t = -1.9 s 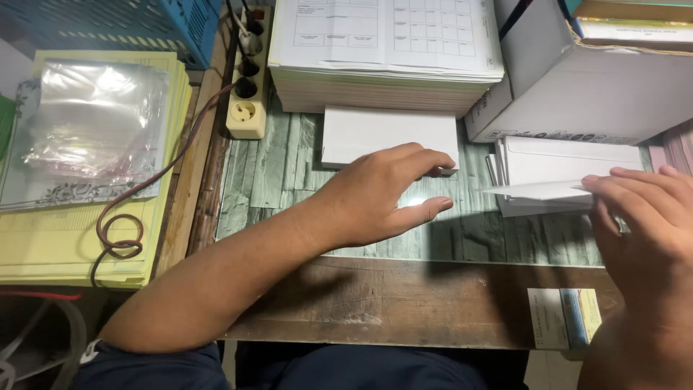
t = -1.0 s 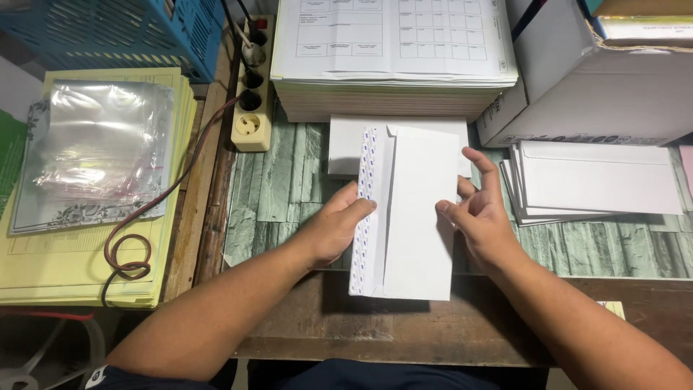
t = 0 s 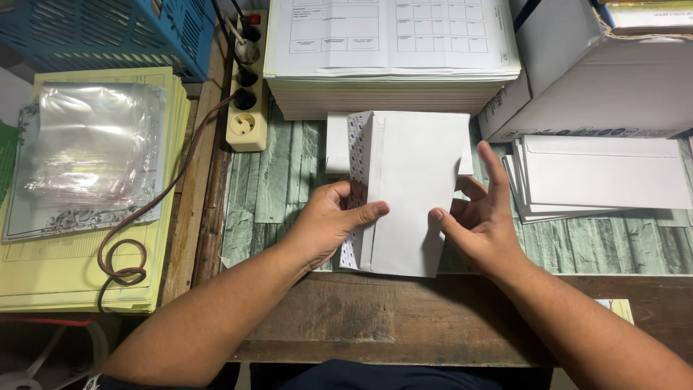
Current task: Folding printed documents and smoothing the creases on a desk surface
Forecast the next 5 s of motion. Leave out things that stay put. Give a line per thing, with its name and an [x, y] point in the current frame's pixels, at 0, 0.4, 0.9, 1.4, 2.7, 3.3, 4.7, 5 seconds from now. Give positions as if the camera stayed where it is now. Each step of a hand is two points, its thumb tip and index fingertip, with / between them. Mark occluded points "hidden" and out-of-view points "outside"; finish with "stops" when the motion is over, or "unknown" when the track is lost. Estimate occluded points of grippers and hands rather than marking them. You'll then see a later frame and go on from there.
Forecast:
white envelope: [412, 195] [431, 182] [524, 188] [412, 212] [402, 148] [396, 146] stops
printed form with round logos: [374, 193] [378, 187] [342, 198] [371, 269] [372, 240] [367, 246] [340, 232] [339, 232]
left hand: [395, 204]/[380, 204] [370, 184]/[367, 182] [340, 185]/[349, 179] [384, 239]/[399, 226] [373, 217]/[370, 195] [373, 215]/[365, 193] [357, 199]/[315, 165] [334, 200]/[330, 165]
right hand: [442, 214]/[489, 145] [459, 190]/[481, 145] [509, 175]/[501, 151] [441, 204]/[452, 183] [457, 176]/[484, 139] [452, 183]/[465, 162] [466, 194]/[474, 167] [470, 194]/[479, 176]

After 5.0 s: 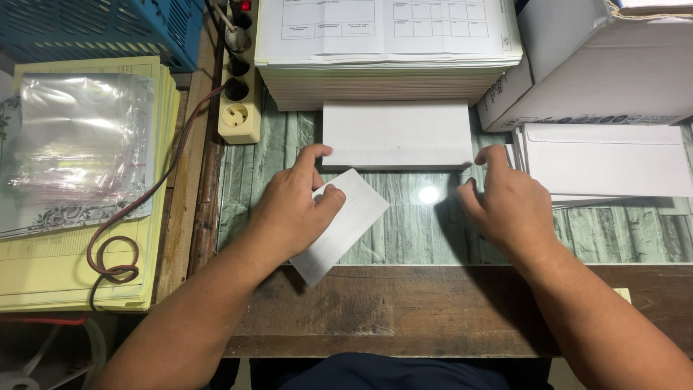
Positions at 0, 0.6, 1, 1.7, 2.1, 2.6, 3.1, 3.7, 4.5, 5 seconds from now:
printed form with round logos: [338, 225] [401, 206] [409, 207] [445, 272] [416, 274] [404, 263] [406, 257] [409, 261] [415, 254] [411, 263]
left hand: [332, 193]/[327, 156] [378, 205]/[371, 176] [386, 199]/[368, 179] [350, 262]/[395, 202] [328, 360]/[370, 280] [335, 269]/[326, 240] [384, 280]/[408, 222] [378, 269]/[401, 222] [401, 277]/[403, 224] [356, 281]/[368, 219]
right hand: [471, 185]/[480, 166] [456, 196]/[446, 191] [452, 208]/[443, 193] [525, 259]/[497, 251] [491, 289]/[483, 283] [502, 285]/[476, 271] [440, 267]/[430, 232] [429, 258]/[428, 233] [417, 266]/[416, 212] [450, 287]/[449, 226]

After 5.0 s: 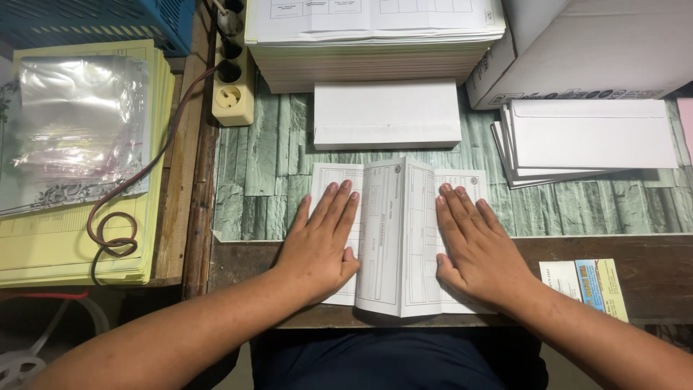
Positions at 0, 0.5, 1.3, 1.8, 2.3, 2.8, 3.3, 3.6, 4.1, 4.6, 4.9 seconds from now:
printed form with round logos: [401, 237] [393, 241] [396, 241] [395, 239] [395, 239] [396, 238] [394, 236] [396, 237] [393, 250] [373, 259] [382, 236]
left hand: [347, 255]/[357, 195] [332, 265]/[333, 198] [340, 269]/[329, 199] [397, 254]/[378, 184] [386, 250]/[359, 180] [356, 251]/[327, 181] [394, 290]/[390, 214] [360, 286]/[343, 212] [356, 339]/[371, 271] [304, 311]/[325, 306] [283, 229]/[300, 220]
right hand: [438, 261]/[437, 202] [452, 261]/[452, 203] [454, 263]/[453, 204] [406, 237]/[417, 182] [418, 237]/[439, 181] [433, 240]/[457, 183] [406, 270]/[406, 209] [440, 273]/[446, 214] [424, 332]/[424, 260] [490, 316]/[458, 299] [522, 233]/[492, 209]

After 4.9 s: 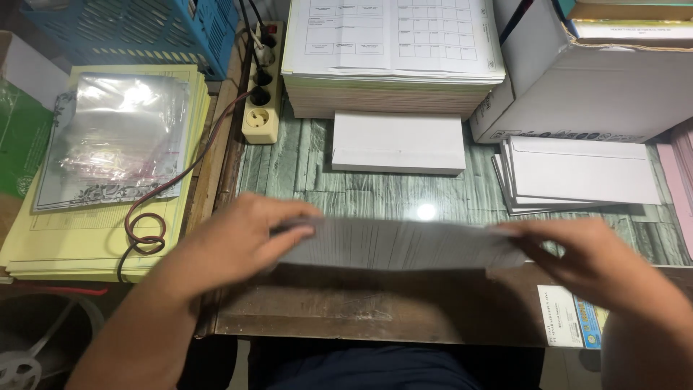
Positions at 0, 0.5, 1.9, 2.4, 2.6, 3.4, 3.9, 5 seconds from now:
printed form with round logos: [398, 244] outside [391, 15] [390, 14] [390, 8] hidden hidden hidden
white envelope: [583, 170] [583, 170] [583, 170] [583, 170] [583, 170] [581, 172] [453, 203] [402, 226]
left hand: [307, 234]/[322, 228] outside [351, 79]/[348, 51] [368, 77]/[347, 22] [406, 111]/[398, 49] [385, 233]/[383, 237] [418, 272]/[424, 206] [406, 218]/[400, 217]
right hand: [523, 253]/[496, 229] [641, 25]/outside [444, 100]/[432, 63] [443, 99]/[436, 49] [502, 92]/[483, 61] [567, 218]/[547, 202] [469, 222]/[472, 216] [439, 237]/[432, 207]

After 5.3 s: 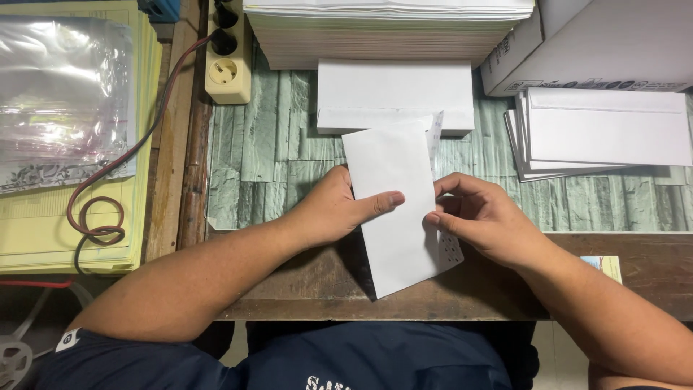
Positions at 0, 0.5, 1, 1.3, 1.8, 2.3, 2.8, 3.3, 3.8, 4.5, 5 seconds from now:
white envelope: [401, 209] [405, 207] [404, 197] [377, 168] [328, 105] [390, 169] [387, 195] [391, 193] [399, 114] [401, 112] [398, 104]
printed form with dense table: hidden hidden [442, 193] [457, 180] [436, 223] [464, 234] [432, 252] [453, 204] [430, 168] [417, 223] [418, 199]
left hand: [408, 195]/[400, 198] [406, 217]/[396, 201] [400, 201]/[388, 180] [374, 184]/[373, 164] [323, 136]/[335, 123] [356, 158]/[340, 97] [381, 190]/[393, 172] [360, 152]/[362, 124] [334, 131]/[308, 81] [362, 153]/[361, 138] [356, 142]/[312, 74]
right hand: [432, 220]/[427, 203] [433, 219]/[438, 184] [441, 210]/[441, 190] [466, 186]/[456, 162] [456, 221]/[442, 209] [474, 231]/[474, 225] [450, 235]/[451, 233] [461, 199]/[452, 183] [451, 170]/[461, 165] [427, 215]/[417, 193] [460, 155]/[479, 126]

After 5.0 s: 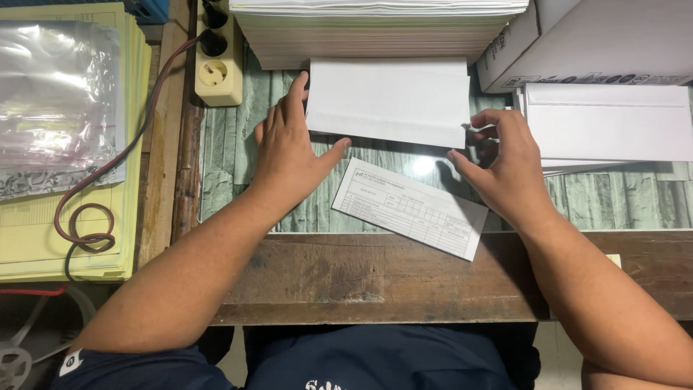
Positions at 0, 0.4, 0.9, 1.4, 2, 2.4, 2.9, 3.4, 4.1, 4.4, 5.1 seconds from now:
white envelope: [388, 104] [387, 95] stops
printed form with dense table: [410, 208] [410, 208] [410, 208] [410, 208] [411, 190] [419, 194] [426, 188] [428, 159] [418, 166] [412, 170] [416, 193]
left hand: [348, 143]/[301, 74] [336, 133]/[299, 72] [328, 130]/[309, 80] [324, 135]/[305, 82] [332, 141]/[319, 93] [353, 154]/[352, 113] [357, 157]/[363, 126] [397, 209]/[393, 189] [387, 189]/[387, 180] [350, 191]/[367, 175] [389, 203]/[413, 182]
right hand: [454, 154]/[474, 124] [461, 131]/[475, 115] [467, 129]/[475, 116] [470, 129]/[476, 113] [412, 222]/[430, 177] [422, 229]/[433, 177] [445, 192]/[456, 175] [447, 176]/[438, 176] [443, 169]/[448, 158] [437, 172]/[434, 156] [431, 192]/[414, 179]

